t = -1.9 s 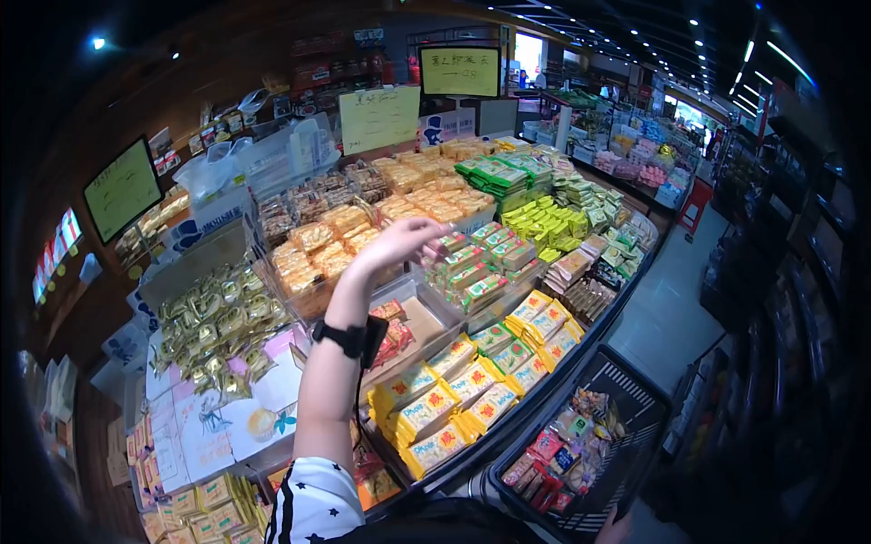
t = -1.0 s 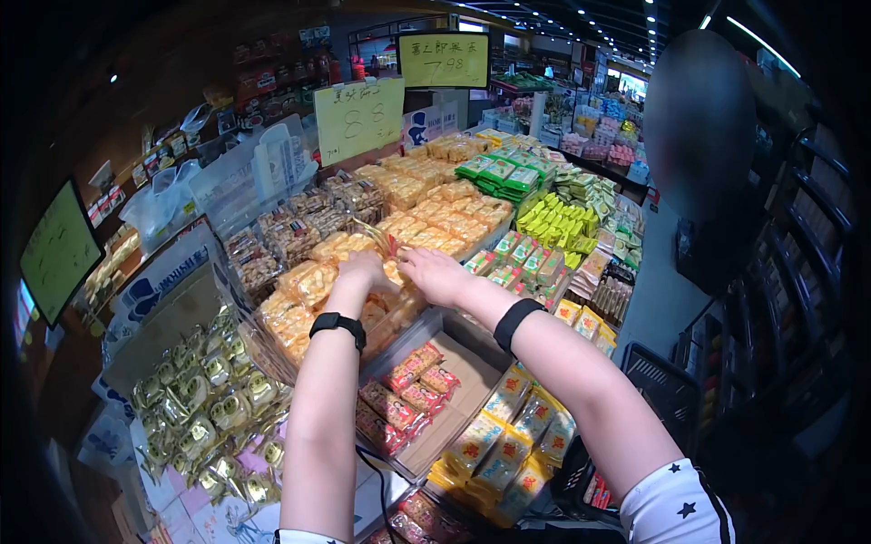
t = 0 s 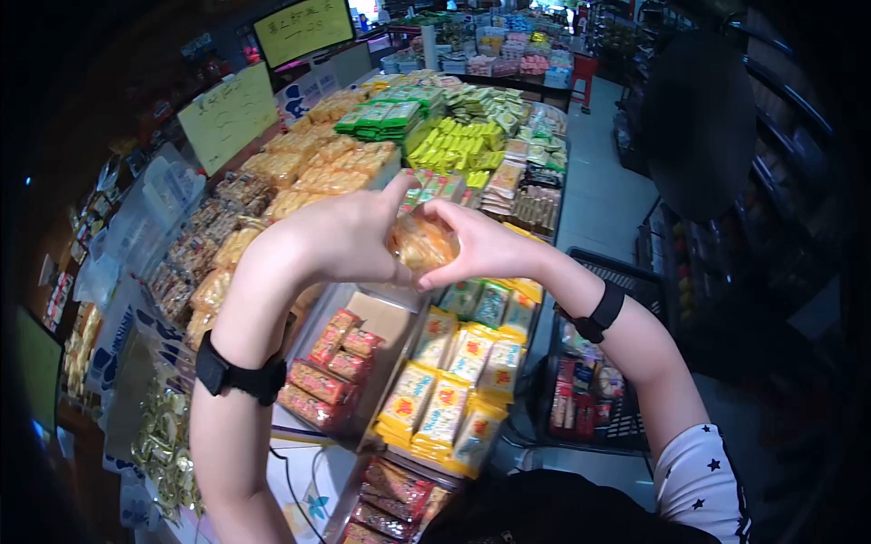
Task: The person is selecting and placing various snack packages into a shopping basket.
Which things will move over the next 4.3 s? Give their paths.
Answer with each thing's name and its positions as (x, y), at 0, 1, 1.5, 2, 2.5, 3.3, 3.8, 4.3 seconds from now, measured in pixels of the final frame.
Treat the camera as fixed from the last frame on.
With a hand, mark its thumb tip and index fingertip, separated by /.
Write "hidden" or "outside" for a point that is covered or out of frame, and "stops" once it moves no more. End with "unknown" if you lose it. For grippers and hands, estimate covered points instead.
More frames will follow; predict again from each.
black plastic shopping basket: (602, 356) (602, 356) (602, 356) (595, 346) (589, 348) (596, 330) (600, 272) (594, 286)
clear-wrapped golden pastry packs: (423, 242) (567, 400) (573, 412) (600, 333) stops
left hand: (401, 287)/(408, 190) (622, 412)/(614, 388) (584, 422)/(580, 402) (566, 393)/(546, 359) (542, 399)/(535, 364) (544, 365)/(541, 333) (569, 303)/(558, 271) (576, 304)/(562, 280)
right hand: (426, 294)/(417, 226) (586, 413)/(583, 391) (575, 423)/(574, 392) (656, 393)/(672, 371) (645, 419)/(654, 413) (645, 394)/(654, 392) (656, 327)/(660, 324) (660, 330)/(664, 327)

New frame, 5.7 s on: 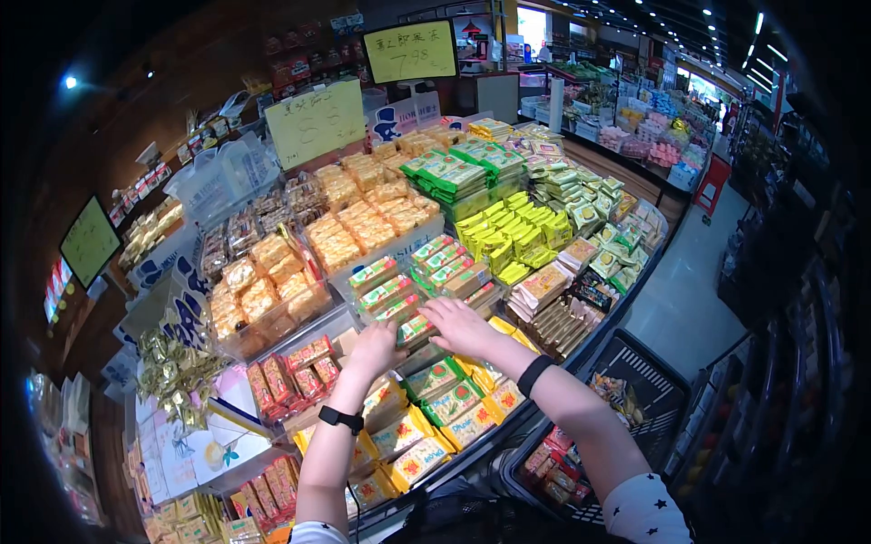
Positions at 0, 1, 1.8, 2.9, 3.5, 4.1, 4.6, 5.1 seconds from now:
green and red cracker packs: (414, 329) (418, 332) (461, 360) (606, 428) (594, 426) (588, 440) stops
left hand: (405, 357)/(392, 333) (408, 350)/(396, 332) (460, 361)/(467, 350) (607, 442)/(607, 421) (588, 427)/(590, 406) (584, 433)/(588, 414) (594, 402)/(598, 380) (503, 261)/(490, 232)
right hand: (435, 341)/(422, 311) (434, 335)/(419, 317) (491, 370)/(490, 358) (597, 436)/(607, 439) (587, 434)/(591, 443) (576, 437)/(587, 450) (603, 416)/(598, 419) (556, 296)/(559, 287)

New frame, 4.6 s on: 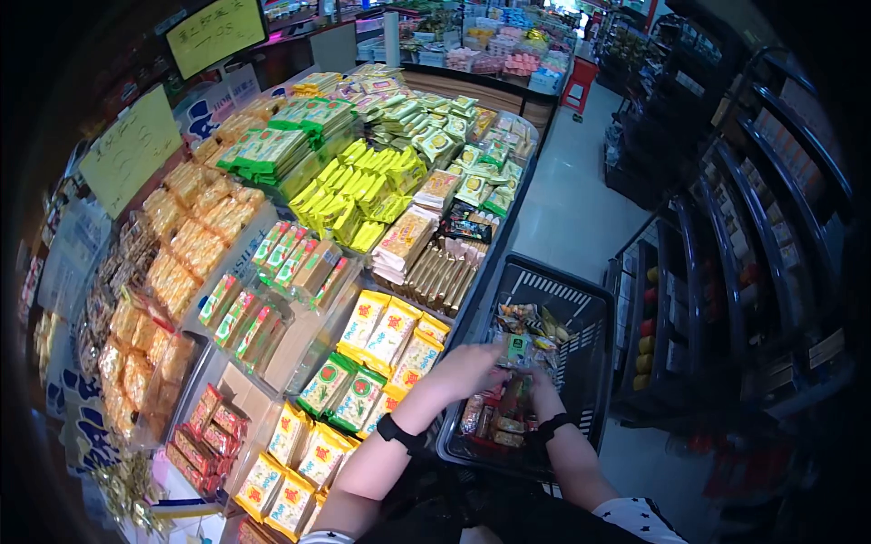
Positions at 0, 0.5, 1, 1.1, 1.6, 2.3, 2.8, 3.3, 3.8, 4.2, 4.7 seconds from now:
black plastic shopping basket: (533, 364) (533, 364) (533, 364) (533, 364) (533, 364) (533, 364) (533, 364) (533, 364) (533, 364) (535, 367) (530, 387)
bunch of bright yellow snack packs: (354, 231) (354, 231) (358, 226) (361, 226) (386, 211) (553, 379) (496, 376) (479, 388) (494, 388) stops
left hand: (505, 376)/(501, 346) (338, 241)/(312, 211) (347, 236)/(325, 215) (349, 237)/(329, 217) (361, 231)/(354, 206) (565, 386)/(555, 366) (512, 413)/(504, 387) (485, 435)/(468, 406) (478, 421)/(469, 390) (473, 409)/(461, 379) (462, 432)/(446, 404)
right hand: (523, 369)/(519, 371) (417, 262)/(417, 249) (348, 257)/(349, 214) (350, 255)/(351, 212) (379, 246)/(404, 185) (569, 371)/(557, 358) (503, 377)/(507, 365) (480, 389)/(491, 363) (520, 370)/(526, 351) (590, 442)/(619, 429) (576, 464)/(586, 462)

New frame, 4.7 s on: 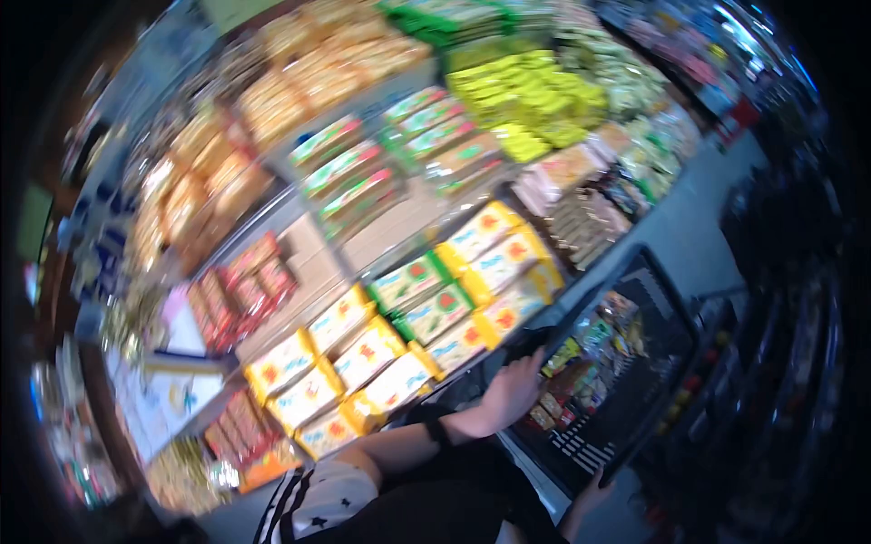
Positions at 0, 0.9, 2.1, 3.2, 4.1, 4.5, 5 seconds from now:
black plastic shopping basket: (599, 370) (611, 384) (614, 365) stops
yellow and white cracker packet: hidden (393, 442) (393, 442) (402, 452) outside outside outside
left hand: (536, 386)/(538, 350) (521, 435)/(504, 421) (417, 528)/(416, 527) (404, 493)/(407, 490) outside outside outside
right hand: (602, 468)/(608, 471) (602, 479)/(614, 477) (433, 526)/(428, 518) (401, 462)/(402, 444) outside outside outside

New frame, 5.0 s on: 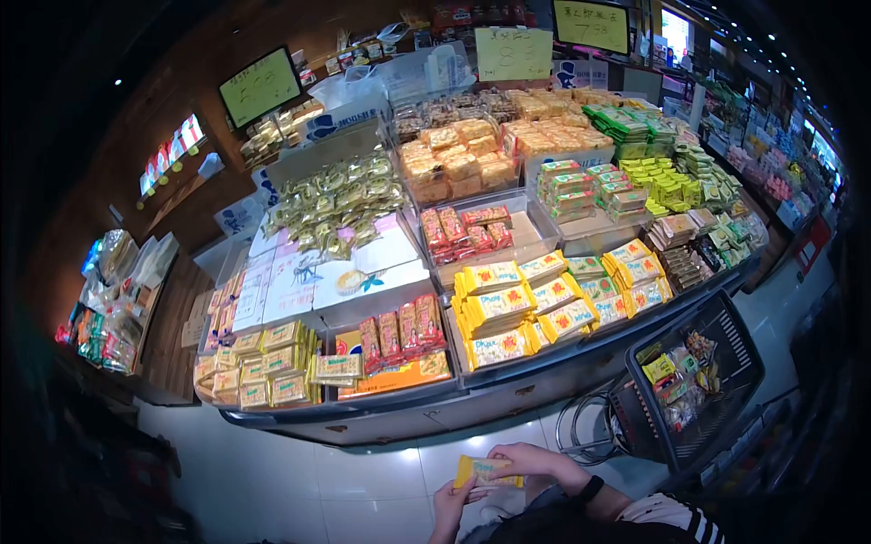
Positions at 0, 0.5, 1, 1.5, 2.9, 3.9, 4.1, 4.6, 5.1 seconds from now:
black plastic shopping basket: (694, 378) (694, 378) (694, 378) (694, 378) (702, 363) (718, 356) (725, 348) (726, 342) (730, 341)
yellow and white cracker packet: (490, 472) (505, 347) (506, 334) (523, 324) hidden hidden hidden hidden hidden
left hand: (475, 481)/(477, 479) (494, 356)/(494, 366) (496, 333)/(475, 353) (492, 333)/(481, 341) (677, 336)/(688, 304) (701, 335)/(704, 302) (710, 330)/(713, 298) (713, 323)/(717, 298) (716, 324)/(719, 298)
right hand: (492, 477)/(492, 463) (531, 335)/(538, 336) (527, 316)/(539, 314) (543, 309)/(557, 300) (710, 424)/(722, 427) (734, 407)/(736, 414) (742, 398)/(745, 405) stops

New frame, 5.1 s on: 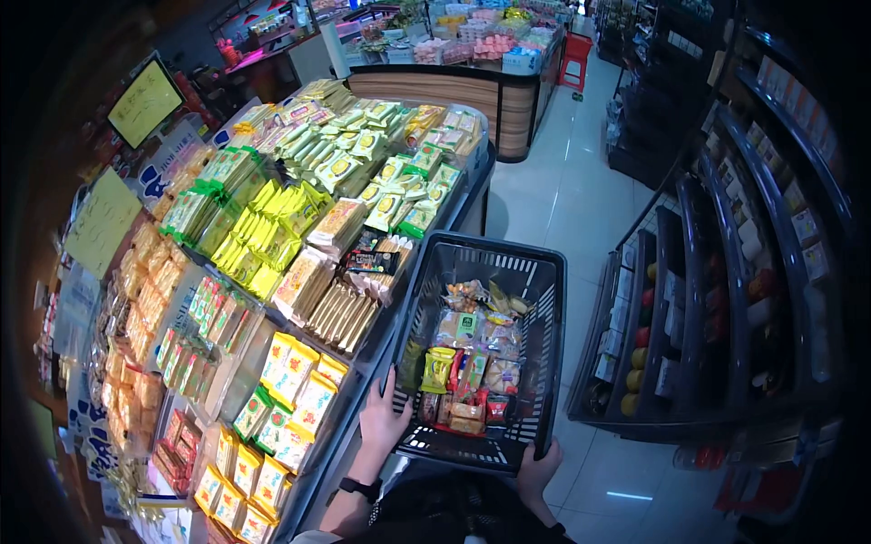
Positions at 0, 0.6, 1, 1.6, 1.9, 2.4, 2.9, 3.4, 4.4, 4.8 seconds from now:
black plastic shopping basket: (478, 351) (490, 325) (508, 292) stops
pale pink and orange cracker packs: (338, 223) (338, 223) (338, 223) (338, 223) (338, 223) (330, 223) (329, 223) (368, 221) (522, 285) (532, 292)
left hand: (410, 405)/(391, 369) (423, 366)/(405, 329) (435, 314)/(421, 282) (399, 282)/(380, 263) (329, 252)/(311, 241) (317, 247)/(318, 247) (308, 244)/(311, 240) (330, 255)/(330, 245) (469, 320)/(465, 304) (466, 321)/(463, 311)
right hand: (533, 445)/(547, 436) (545, 410)/(557, 405) (553, 367)/(566, 365) (467, 286)/(476, 274) (360, 243)/(368, 238) (337, 212)/(348, 220) (325, 215)/(336, 226) (372, 217)/(372, 220) (524, 284)/(528, 283) (531, 291)/(533, 297)

